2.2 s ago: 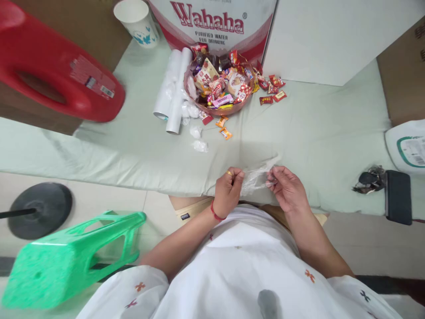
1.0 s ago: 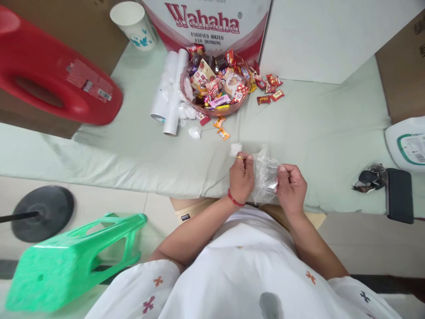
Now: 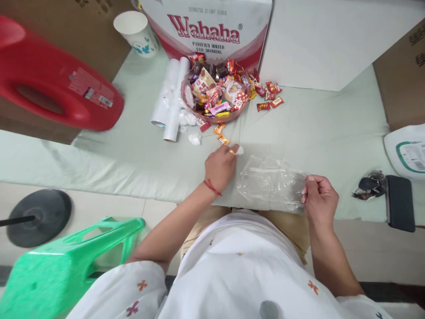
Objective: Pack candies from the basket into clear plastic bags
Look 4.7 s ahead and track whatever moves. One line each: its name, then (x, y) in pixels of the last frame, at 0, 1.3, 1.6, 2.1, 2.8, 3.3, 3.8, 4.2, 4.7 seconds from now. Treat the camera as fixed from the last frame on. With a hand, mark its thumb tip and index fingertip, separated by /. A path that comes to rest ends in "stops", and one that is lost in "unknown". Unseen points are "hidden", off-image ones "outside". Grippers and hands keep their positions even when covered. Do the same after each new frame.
clear plastic bag: (271, 182) (270, 184) (270, 184) (265, 176) (253, 175) (253, 164) (252, 160) (252, 158) (257, 160)
left hand: (234, 154)/(237, 147) (195, 133)/(198, 136) (254, 162)/(247, 165) (240, 141)/(232, 149) (229, 144)/(223, 150) (220, 137)/(219, 146) (219, 130)/(219, 138) (222, 132)/(218, 140) (250, 150)/(251, 142)
right hand: (308, 176)/(306, 181) (304, 176)/(301, 179) (303, 176)/(299, 180) (297, 186)/(294, 181) (260, 155)/(260, 153) (271, 128)/(276, 133) (278, 126)/(278, 135) (279, 126)/(281, 133) (272, 124)/(274, 128)

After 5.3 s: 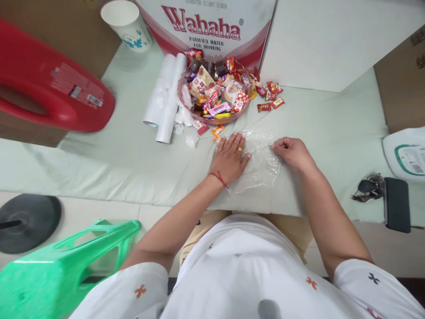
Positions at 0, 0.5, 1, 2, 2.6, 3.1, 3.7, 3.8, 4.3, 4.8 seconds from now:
left hand: (250, 155)/(246, 137) (249, 154)/(245, 137) (249, 155)/(246, 138) (248, 154)/(246, 138) (249, 154)/(247, 138) (249, 153)/(247, 138) (217, 158)/(220, 163) (220, 172)/(222, 176) (230, 179)/(223, 180) (232, 172)/(224, 172)
right hand: (270, 145)/(276, 150) (269, 150)/(276, 152) (268, 152)/(274, 150) (271, 183)/(274, 183) (278, 182)/(281, 186) (299, 180)/(300, 183) (232, 160)/(224, 150) stops

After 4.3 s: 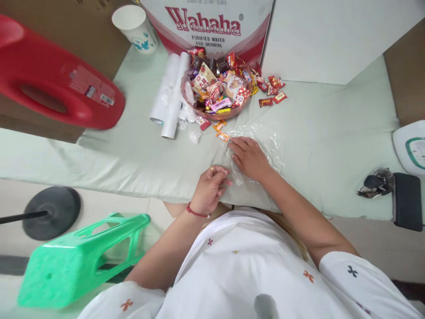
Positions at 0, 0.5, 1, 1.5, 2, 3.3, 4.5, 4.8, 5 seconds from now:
left hand: (230, 172)/(224, 174) (232, 166)/(225, 166) (229, 167)/(220, 167) (236, 170)/(236, 180) (237, 183)/(225, 188) (240, 192)/(229, 194) (239, 189)/(230, 193) (235, 191)/(229, 195) (235, 190)/(230, 194)

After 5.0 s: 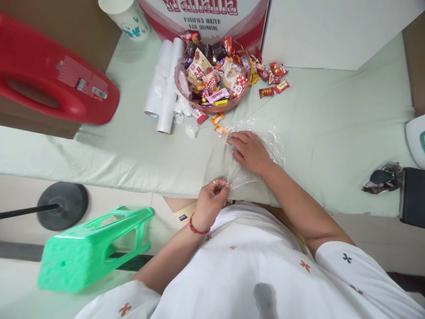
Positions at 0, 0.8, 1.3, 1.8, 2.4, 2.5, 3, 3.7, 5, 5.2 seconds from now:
clear plastic bag: (254, 155) (254, 155) (253, 155) (254, 155) (257, 158) (261, 161) (262, 164) (261, 166) (253, 164) (253, 164)
left hand: (233, 186)/(228, 189) (235, 183)/(227, 188) (231, 185)/(220, 189) (237, 173)/(226, 169) (225, 168)/(228, 173) (240, 161)/(245, 161) (236, 142)/(235, 149) (250, 147)/(242, 137) (246, 158)/(237, 137) (246, 158)/(237, 138)
right hand: (234, 151)/(226, 143) (233, 151)/(226, 143) (234, 151)/(226, 142) (234, 151)/(225, 143) (237, 159)/(229, 147) (241, 163)/(232, 151) (249, 175)/(238, 166) (233, 211)/(220, 205) (220, 97)/(216, 95) (222, 93)/(221, 92)

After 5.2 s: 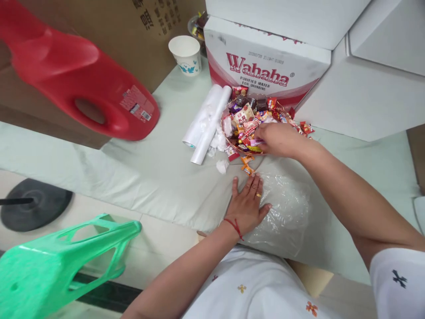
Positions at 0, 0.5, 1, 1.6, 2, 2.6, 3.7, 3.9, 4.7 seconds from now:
bunch of red-white and pink wrapped candies: hidden (253, 130) (289, 188) (272, 204) (269, 198) (271, 203) stops
left hand: (271, 204)/(263, 181) (269, 204)/(263, 181) (269, 203)/(264, 181) (263, 198)/(263, 180) (265, 199)/(265, 183) (236, 197)/(254, 192) (271, 187)/(270, 184) (270, 185)/(278, 179) (271, 194)/(271, 200)
right hand: (260, 141)/(258, 138) (253, 134)/(249, 122) (286, 188)/(276, 186) (285, 205)/(269, 197) (277, 209)/(277, 198) (247, 246)/(245, 243) (309, 235)/(307, 235) (303, 225)/(309, 216) (300, 220)/(294, 220)

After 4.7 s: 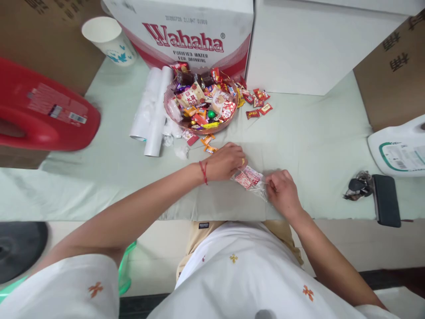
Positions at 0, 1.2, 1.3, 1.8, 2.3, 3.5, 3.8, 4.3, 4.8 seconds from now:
clear plastic bag: (253, 181) (243, 179) (242, 179) (241, 180) (240, 180) (247, 184) (248, 182) (254, 183) (264, 184)
bunch of red-white and pink wrapped candies: (248, 178) (243, 178) (241, 178) (241, 179) (240, 179) (240, 179) (243, 175) (244, 181) (252, 187)
left hand: (237, 167)/(239, 173) (222, 179)/(223, 181) (218, 179)/(220, 181) (207, 174)/(208, 177) (207, 171)/(205, 177) (218, 189)/(224, 188) (212, 193)/(224, 185) (227, 183)/(233, 183) (259, 179)/(258, 180)
right hand: (270, 184)/(265, 185) (247, 187)/(240, 177) (246, 187)/(240, 177) (246, 188)/(239, 179) (247, 190)/(236, 181) (239, 196)/(230, 181) (234, 196)/(227, 186) (247, 200)/(238, 188) (264, 203)/(256, 193)

